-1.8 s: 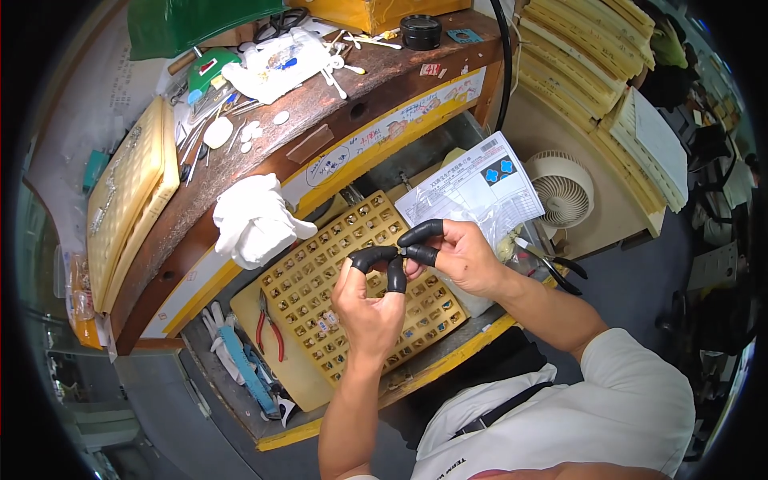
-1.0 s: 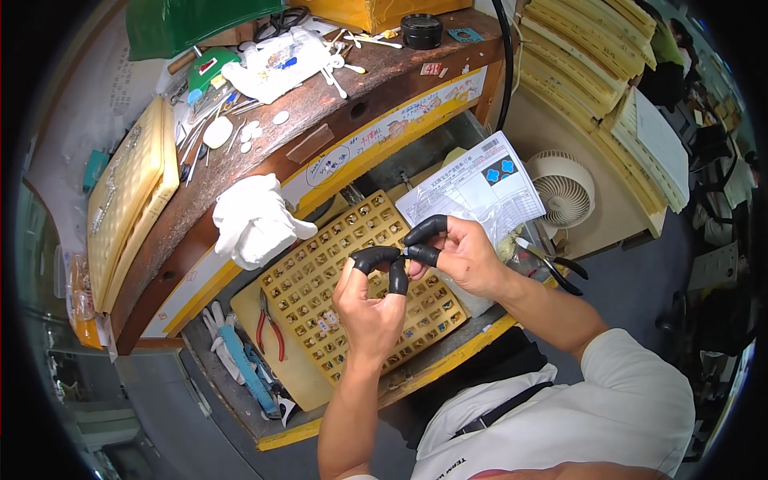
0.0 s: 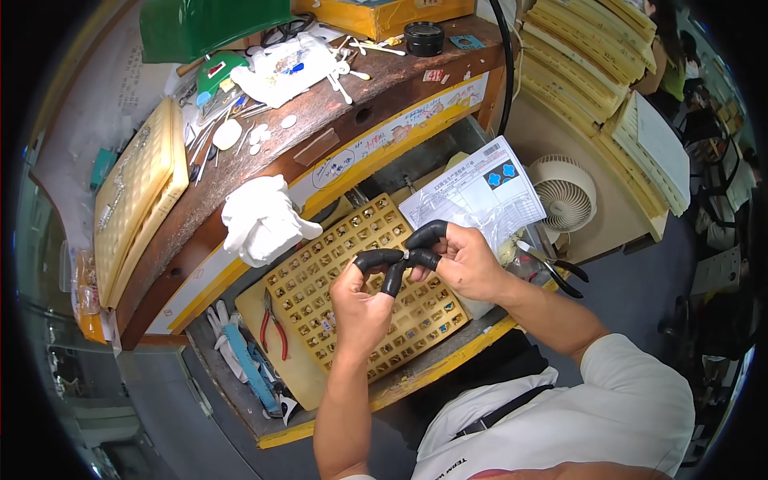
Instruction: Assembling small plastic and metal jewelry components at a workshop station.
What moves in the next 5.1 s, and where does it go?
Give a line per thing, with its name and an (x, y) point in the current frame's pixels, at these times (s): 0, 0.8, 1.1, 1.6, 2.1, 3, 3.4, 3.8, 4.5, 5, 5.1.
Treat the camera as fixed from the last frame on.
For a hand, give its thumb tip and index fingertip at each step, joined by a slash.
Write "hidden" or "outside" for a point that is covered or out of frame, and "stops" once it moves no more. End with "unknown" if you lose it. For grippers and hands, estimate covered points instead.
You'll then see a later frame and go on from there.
small gold and blue stud earring: (406, 256) (407, 255) (411, 262) (418, 343) (432, 346) (432, 346) (432, 346) (432, 346) (432, 346) hidden hidden
clear plastic bag of earring backs: (486, 257) (486, 257) (486, 257) (486, 257) (486, 257) (471, 262) (467, 268) (472, 265) (472, 260) (469, 271) (469, 271)
left hand: (395, 273)/(396, 260) (394, 276)/(393, 259) (390, 279)/(396, 263) (371, 349)/(373, 334) (378, 349)/(372, 340) (419, 240)/(421, 238) (423, 248)/(422, 236) (426, 235)/(416, 230) (413, 236)/(412, 233) (419, 249)/(405, 231) (418, 252)/(404, 233)
right hand: (431, 260)/(415, 252) (428, 262)/(406, 253) (421, 259)/(411, 254) (416, 317)/(415, 308) (441, 314)/(440, 305) (498, 253)/(502, 250) (480, 249)/(488, 245) (484, 247)/(481, 238) (521, 246)/(512, 236) (447, 241)/(440, 219) (444, 241)/(432, 225)

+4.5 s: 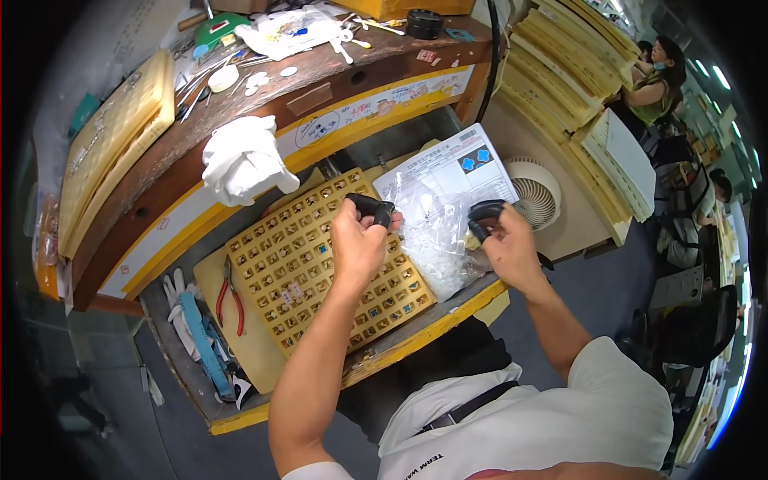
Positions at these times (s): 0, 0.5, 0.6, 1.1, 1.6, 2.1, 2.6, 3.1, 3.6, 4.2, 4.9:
small gold and blue stud earring: (391, 212) (390, 210) (390, 211) (388, 213) (390, 221) (392, 223) (396, 231) (397, 227) (395, 219) (397, 225) (401, 218)
left hand: (382, 214)/(381, 211) (390, 221)/(378, 202) (389, 224)/(377, 204) (387, 223)/(375, 206) (380, 227)/(372, 213) (381, 233)/(379, 217) (375, 238)/(384, 228) (385, 234)/(387, 220) (385, 230)/(386, 214) (391, 233)/(391, 219) (390, 236)/(393, 213)
right hand: (488, 233)/(480, 222) (419, 217)/(414, 195) (415, 216)/(405, 199) (413, 216)/(404, 202) (410, 222)/(405, 208) (412, 226)/(412, 209) (414, 235)/(414, 221) (416, 231)/(416, 215) (412, 227)/(404, 212) (411, 229)/(404, 218) (418, 217)/(417, 207)

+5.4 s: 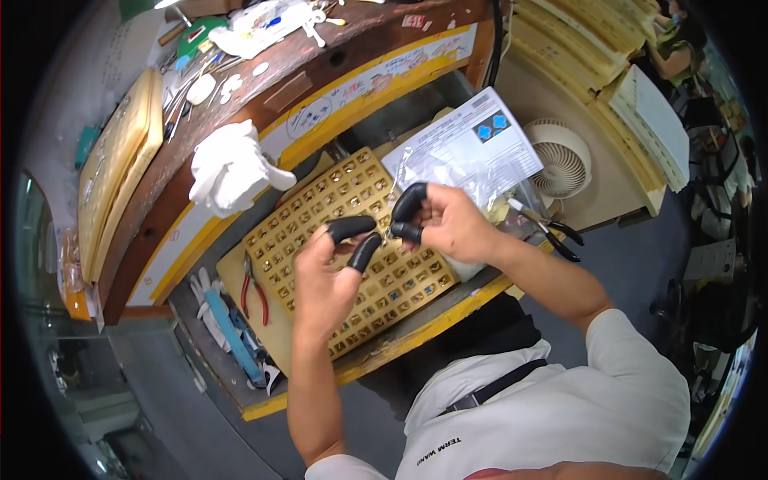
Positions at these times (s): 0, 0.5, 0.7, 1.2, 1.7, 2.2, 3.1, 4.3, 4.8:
small gold and blue stud earring: (390, 234) (390, 262) (390, 272) (389, 296) hidden hidden hidden hidden hidden
clear plastic bag of earring backs: (458, 210) (458, 210) (458, 210) (458, 210) (468, 220) (469, 220) (458, 227) (456, 230) (469, 225)
left hand: (365, 249)/(366, 227) (346, 322)/(340, 315) (344, 321)/(336, 315) (347, 312)/(339, 309) (400, 225)/(395, 209) (422, 219)/(421, 211) (427, 218)/(424, 208) (422, 212)/(421, 202) (415, 214)/(409, 204)
right hand: (405, 234)/(401, 223) (383, 297)/(376, 291) (380, 293)/(376, 285) (497, 216)/(495, 200) (487, 199)/(490, 192) (506, 209)/(509, 206) (484, 220)/(487, 217) (492, 220)/(491, 213) (530, 209)/(529, 193)

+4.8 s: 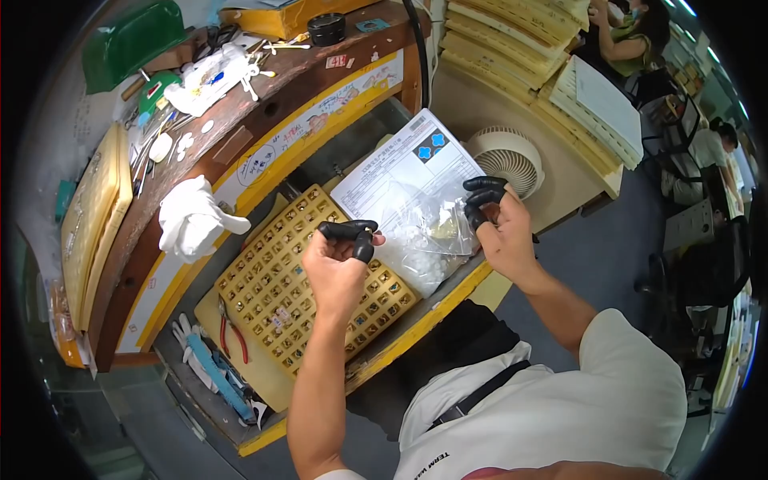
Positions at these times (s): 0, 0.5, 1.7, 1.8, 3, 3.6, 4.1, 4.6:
small gold and blue stud earring: hidden (358, 226) (339, 226) (339, 226) (349, 226) (348, 224) (349, 227) (353, 228)
tiny clear plastic earring back: hidden (370, 205) hidden hidden hidden (352, 222) (353, 225) hidden
left hand: (368, 239)/(360, 231) (354, 236)/(345, 220) (333, 236)/(318, 231) (334, 236)/(318, 231) (346, 246)/(339, 225) (338, 245)/(334, 227) (339, 244)/(335, 231) (337, 250)/(339, 233)
right hand: (478, 216)/(474, 202) (390, 223)/(382, 197) (368, 239)/(353, 223) (367, 239)/(353, 223) (367, 232)/(356, 219) stops

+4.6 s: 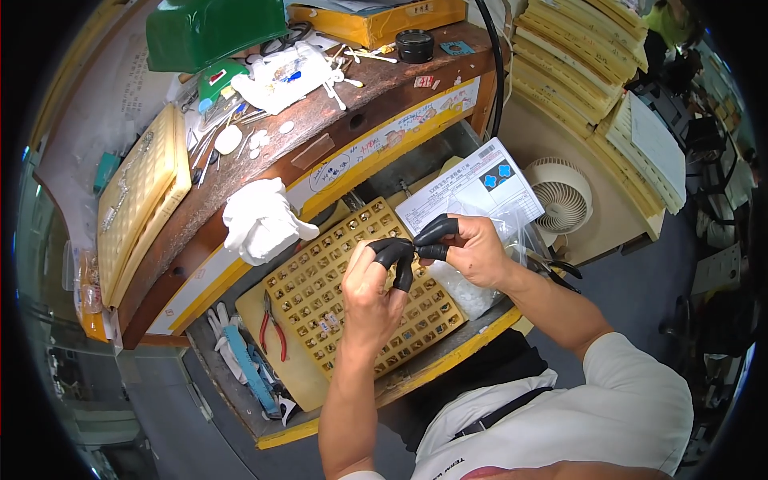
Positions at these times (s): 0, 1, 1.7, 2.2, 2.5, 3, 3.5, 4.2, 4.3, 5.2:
left hand: (397, 267)/(403, 252) (401, 263)/(403, 247) (400, 266)/(403, 251) (364, 302)/(365, 283) (353, 358)/(359, 341) (352, 366)/(347, 354) (347, 372)/(340, 368) (423, 288)/(420, 268) (440, 270)/(436, 257) (434, 262)/(430, 252)
right hand: (430, 249)/(418, 243) (428, 252)/(419, 243) (426, 252)/(421, 241) (423, 245)/(419, 238) (416, 254)/(413, 247) (443, 240)/(438, 229) (528, 251)/(523, 238) (509, 255)/(514, 254) (505, 260)/(513, 261) (517, 259)/(520, 257)

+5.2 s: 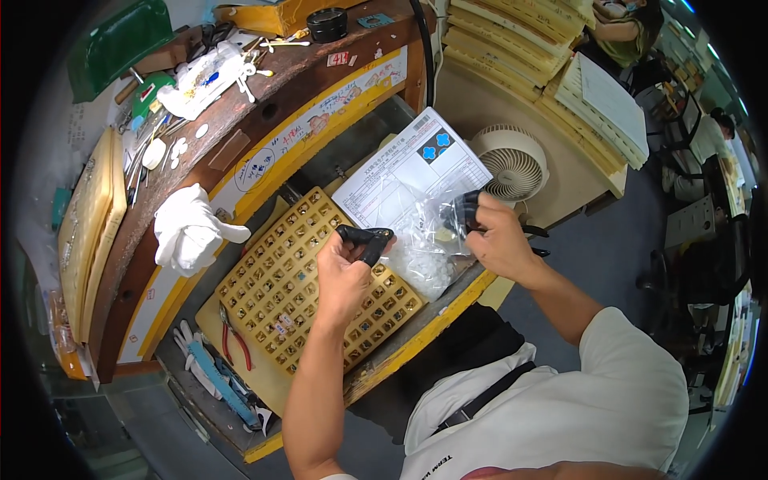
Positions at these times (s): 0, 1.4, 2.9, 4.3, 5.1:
small gold and blue stud earring: (391, 238) hidden hidden (365, 239) (365, 232)
left hand: (380, 247)/(375, 237) (347, 250)/(342, 233) (345, 260)/(348, 236) (349, 258)/(347, 237) (351, 264)/(352, 239)
right hand: (470, 231)/(473, 229) (378, 234)/(363, 235) (385, 230)/(364, 234) (386, 230)/(372, 228) (379, 237)/(367, 229)

